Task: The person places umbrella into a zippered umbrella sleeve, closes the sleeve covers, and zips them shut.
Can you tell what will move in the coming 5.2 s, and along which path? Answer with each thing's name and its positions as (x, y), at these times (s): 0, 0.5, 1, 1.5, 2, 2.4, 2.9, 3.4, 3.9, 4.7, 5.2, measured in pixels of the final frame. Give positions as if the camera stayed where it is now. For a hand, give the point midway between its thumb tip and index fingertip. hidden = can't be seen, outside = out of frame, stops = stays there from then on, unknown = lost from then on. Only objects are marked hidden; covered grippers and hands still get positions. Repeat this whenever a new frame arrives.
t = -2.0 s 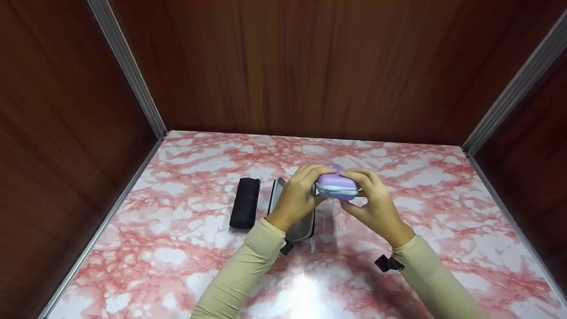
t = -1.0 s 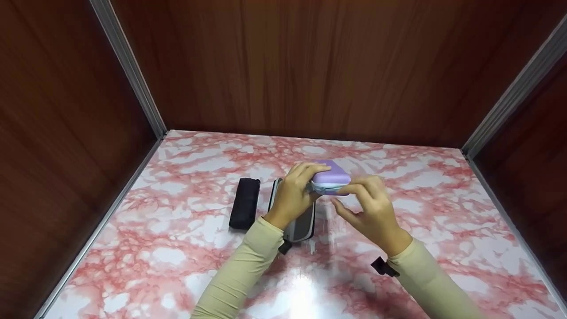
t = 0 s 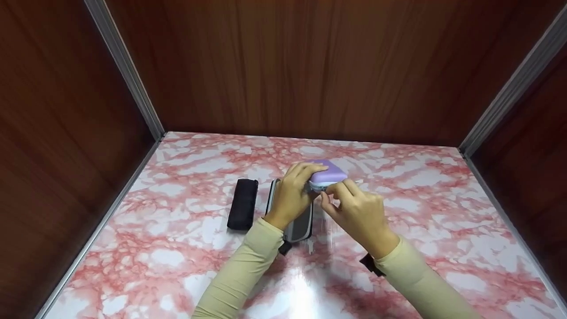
purple zippered umbrella case: (328, 175) (326, 175) (324, 175) (322, 172) stops
left hand: (328, 175) (327, 175) (324, 174) (322, 172) stops
right hand: (333, 191) (336, 190) (338, 189) (343, 189) (339, 187) (338, 186) (337, 186) (339, 185) (337, 183) (344, 183) (345, 184)

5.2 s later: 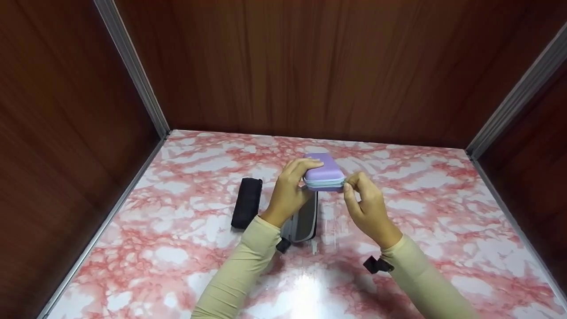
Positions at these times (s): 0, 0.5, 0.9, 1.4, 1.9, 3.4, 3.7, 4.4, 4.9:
right hand: (351, 185) (352, 184) (348, 181) (345, 183) (348, 181) (351, 173) (347, 173) (352, 174) (353, 174)

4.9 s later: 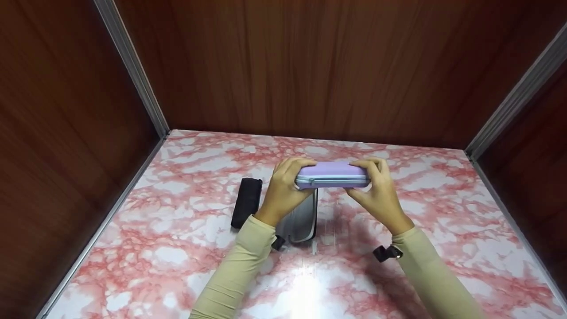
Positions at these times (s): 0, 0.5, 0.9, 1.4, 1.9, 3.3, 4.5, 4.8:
right hand: (353, 174) (353, 174) (351, 175) (338, 178) (318, 183) (319, 181) (333, 182) (338, 182)

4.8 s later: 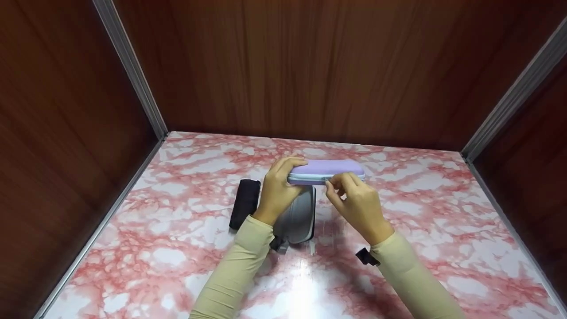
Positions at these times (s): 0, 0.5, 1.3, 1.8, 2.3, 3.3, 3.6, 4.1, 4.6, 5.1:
right hand: (335, 182) (344, 183) (353, 182) (359, 181) (361, 180) stops

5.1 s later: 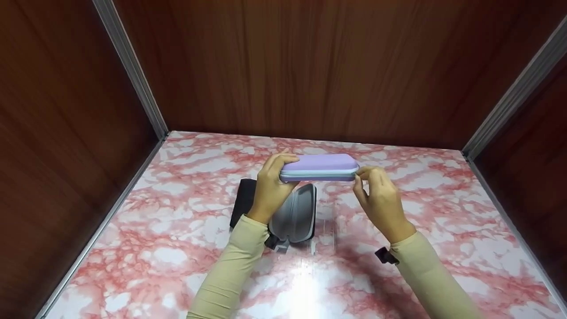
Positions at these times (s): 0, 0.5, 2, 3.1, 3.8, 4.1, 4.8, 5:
purple zippered umbrella case: (319, 167) (321, 169) (319, 168) (323, 179) stops
left hand: (304, 166) (306, 166) (303, 165) (310, 172) (318, 172) (323, 175) stops
right hand: (364, 176) (367, 177) (370, 173) (352, 182) (348, 183) (343, 185) (332, 185) (331, 186)

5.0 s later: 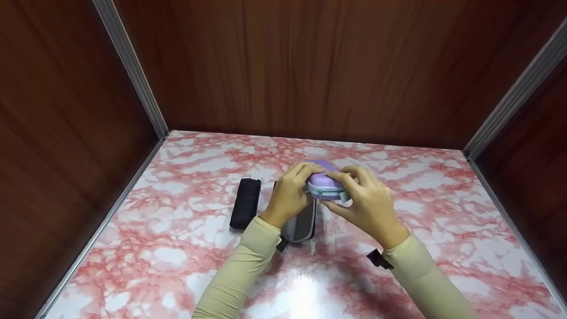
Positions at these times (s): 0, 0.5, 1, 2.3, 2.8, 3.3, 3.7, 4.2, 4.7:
purple zippered umbrella case: (325, 179) (323, 175) (320, 173) stops
right hand: (331, 186) (329, 192) (327, 188) (336, 189) (339, 188) (345, 187) (346, 186) (350, 185) (350, 184)

